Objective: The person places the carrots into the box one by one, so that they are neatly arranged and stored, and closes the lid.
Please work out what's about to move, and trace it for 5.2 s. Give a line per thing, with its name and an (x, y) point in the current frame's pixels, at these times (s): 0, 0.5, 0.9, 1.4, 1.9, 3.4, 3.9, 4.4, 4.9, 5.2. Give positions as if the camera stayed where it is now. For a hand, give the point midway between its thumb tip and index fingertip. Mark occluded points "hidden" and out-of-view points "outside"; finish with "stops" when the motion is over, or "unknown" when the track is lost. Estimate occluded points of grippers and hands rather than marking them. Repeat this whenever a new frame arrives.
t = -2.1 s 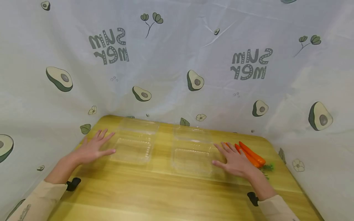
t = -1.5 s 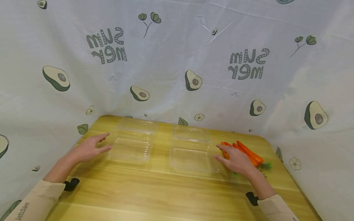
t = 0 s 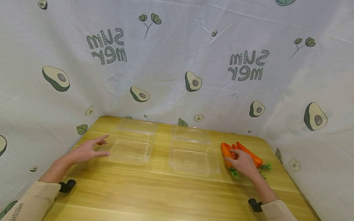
right hand: (234, 156) (237, 160) (239, 161) (239, 163) (239, 164) (238, 167) (239, 163) (238, 163) (238, 159) (238, 156)

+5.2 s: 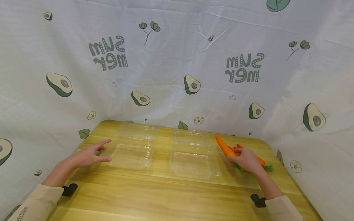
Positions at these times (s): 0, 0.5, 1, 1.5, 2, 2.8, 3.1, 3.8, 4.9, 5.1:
light orange carrot: (226, 149) (224, 145) (219, 141) (212, 138) (204, 134) (185, 130) (180, 130) (167, 132) (141, 136) (139, 137)
right hand: (238, 156) (235, 153) (229, 148) (223, 145) (214, 140) (196, 136) (190, 136) (178, 137) (153, 140) (151, 141)

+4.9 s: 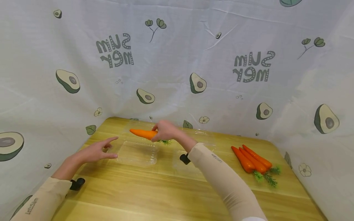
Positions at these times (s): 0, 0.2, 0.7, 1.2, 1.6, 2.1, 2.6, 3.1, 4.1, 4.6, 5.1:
light orange carrot: (145, 134) (143, 135) (140, 139) (138, 141) (137, 145) (138, 145) (138, 145) (138, 145) (141, 146) stops
right hand: (157, 137) (155, 138) (151, 142) (151, 145) (153, 149) (154, 150) (153, 147) (151, 145) (160, 138) (174, 135) (193, 133)

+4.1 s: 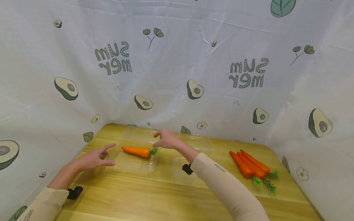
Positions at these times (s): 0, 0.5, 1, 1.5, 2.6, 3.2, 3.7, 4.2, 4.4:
right hand: (159, 143) (172, 140) (191, 138) (210, 138) (238, 147) (245, 153) (249, 158) (251, 160) (252, 161)

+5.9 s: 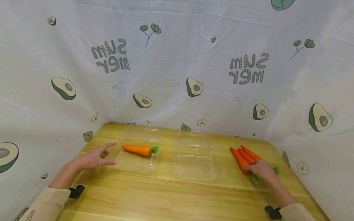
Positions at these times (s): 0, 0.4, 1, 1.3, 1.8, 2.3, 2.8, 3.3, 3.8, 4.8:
dark orange carrot: (242, 161) (242, 162) (241, 161) (240, 160) (239, 156) (236, 153) (231, 150) (224, 146) (215, 141) (194, 137)
right hand: (255, 169) (253, 172) (253, 170) (253, 167) (252, 163) (249, 159) (244, 157) (237, 152) (228, 148) (206, 142)

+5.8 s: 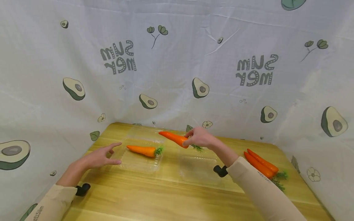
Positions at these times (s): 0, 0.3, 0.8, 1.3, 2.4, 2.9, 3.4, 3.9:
dark orange carrot: (176, 139) (169, 139) (158, 142) (148, 146) (140, 155) (139, 158) stops
right hand: (189, 144) (182, 144) (171, 147) (161, 150) (153, 158) (154, 162) (151, 160) (153, 158)

